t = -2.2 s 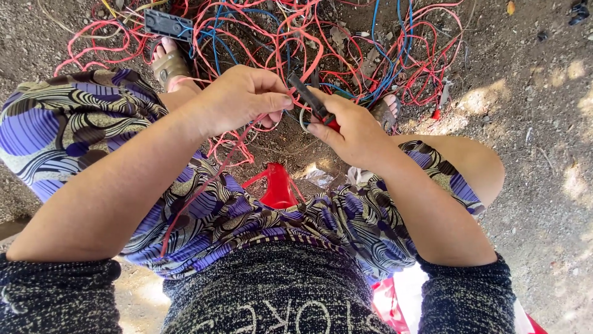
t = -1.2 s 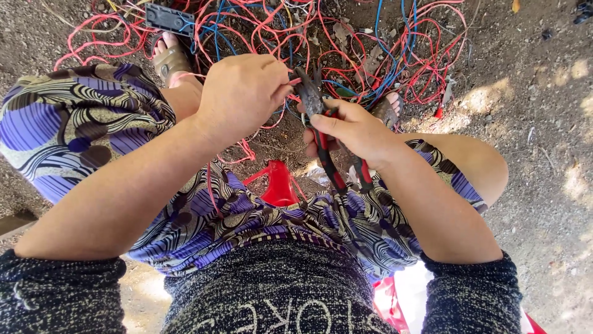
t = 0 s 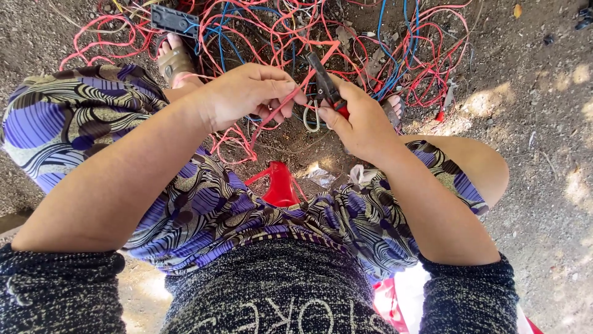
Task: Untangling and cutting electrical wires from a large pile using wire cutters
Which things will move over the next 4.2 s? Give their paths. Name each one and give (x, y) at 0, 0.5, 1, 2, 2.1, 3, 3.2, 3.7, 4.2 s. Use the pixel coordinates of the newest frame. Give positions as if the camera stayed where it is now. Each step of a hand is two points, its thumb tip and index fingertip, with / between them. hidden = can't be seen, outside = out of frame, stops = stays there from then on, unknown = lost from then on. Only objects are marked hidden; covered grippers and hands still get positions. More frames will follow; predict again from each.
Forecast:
red and black wire cutters: (332, 95) (319, 119) (333, 95) (306, 93) (306, 88) (329, 95) (329, 99) (326, 90) (310, 119)
long red electrical wire: (296, 92) (295, 88) (299, 88) (293, 69) (302, 65) (310, 93) (307, 89) (296, 78) (285, 81)
left hand: (292, 86)/(299, 102) (290, 89)/(285, 90) (292, 86)/(296, 104) (281, 93)/(283, 89) (280, 85)/(284, 85) (292, 88)/(299, 95) (293, 91)/(309, 83) (289, 94)/(296, 98) (280, 86)/(275, 87)
right hand: (324, 114)/(323, 75) (310, 126)/(306, 115) (320, 105)/(319, 94) (314, 118)/(317, 73) (312, 113)/(315, 72) (322, 120)/(326, 86) (318, 119)/(321, 83) (312, 107)/(318, 70) (305, 127)/(300, 118)

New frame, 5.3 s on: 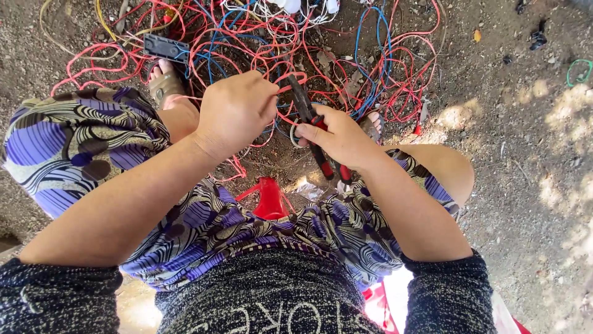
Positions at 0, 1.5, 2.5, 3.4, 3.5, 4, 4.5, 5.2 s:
red and black wire cutters: (311, 121) (308, 113) (308, 121) (305, 127) (306, 127) (307, 113) (303, 119) (300, 112)
long red electrical wire: (282, 90) (282, 105) (278, 97) (276, 94) (278, 93) (292, 114) (276, 116) (260, 85)
left hand: (279, 91)/(269, 98) (275, 112)/(276, 114) (269, 106)/(268, 107) (267, 103)/(262, 101) (269, 98)/(263, 97) (289, 125)/(292, 114) (280, 119)/(282, 119) (254, 70)/(255, 77)
right hand: (303, 128)/(300, 114) (300, 129)/(302, 98) (299, 128)/(297, 112) (299, 129)/(292, 127) (301, 124)/(288, 123) (297, 129)/(298, 103) (297, 138)/(298, 108) (304, 131)/(307, 87)

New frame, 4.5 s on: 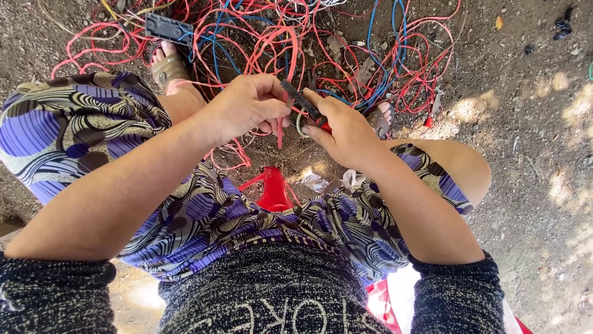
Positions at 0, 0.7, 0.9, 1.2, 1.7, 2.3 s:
red and black wire cutters: (310, 110) (308, 103) (309, 95) (311, 88) (314, 91) (317, 101)
long red electrical wire: (283, 107) (266, 73) (272, 65) (274, 75) (280, 79) (289, 71)
left hand: (287, 110)/(288, 109) (260, 57)/(260, 64) (262, 52)/(266, 60) (268, 58)/(271, 74) (271, 77)/(277, 81) (280, 80)/(287, 86)
right hand: (304, 130)/(305, 98) (311, 123)/(316, 75) (307, 108)/(322, 62) (306, 91)/(328, 48) (302, 108)/(313, 63) (305, 117)/(306, 76)

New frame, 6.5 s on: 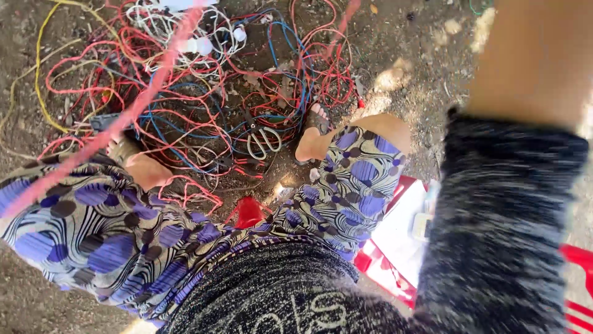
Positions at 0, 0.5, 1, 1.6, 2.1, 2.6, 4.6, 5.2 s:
long red electrical wire: hidden hidden (53, 226) (100, 233) (94, 213) (87, 193) (29, 140) (117, 90)

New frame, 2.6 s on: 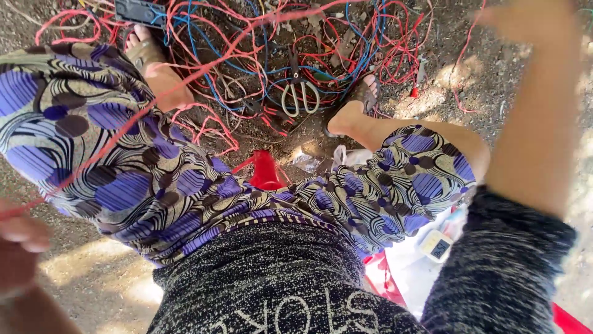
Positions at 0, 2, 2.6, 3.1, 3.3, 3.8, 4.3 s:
red and black wire cutters: (264, 115) (264, 115) (264, 115) (268, 114) (268, 111) (294, 67) (252, 81)
long red electrical wire: (139, 116) (89, 27) outside (210, 0) outside outside (208, 25)
left hand: outside (53, 48)/(70, 44) (187, 13)/(206, 12) (192, 13)/(209, 11) (189, 6)/(203, 2) outside/(181, 8) (200, 40)/(197, 29)

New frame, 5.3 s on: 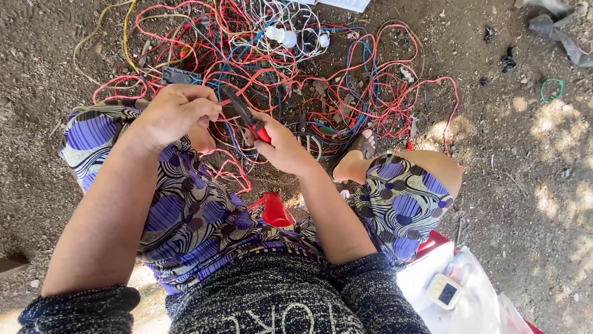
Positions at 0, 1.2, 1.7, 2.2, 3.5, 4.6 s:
red and black wire cutters: (254, 124) (281, 120) (274, 113) (271, 111) (267, 127) (273, 123)
long red electrical wire: (224, 102) (219, 116) (230, 114) (226, 93) (230, 117) (247, 107)
left hand: (214, 109)/(218, 118) (196, 126)/(199, 135) (226, 103)/(232, 120) (216, 101)/(208, 102) (227, 130)/(222, 126) (241, 105)/(246, 118)
right hand: (257, 144)/(244, 115) (281, 137)/(272, 125) (278, 132)/(271, 101) (273, 130)/(267, 97) (275, 140)/(261, 114) (279, 136)/(264, 106)

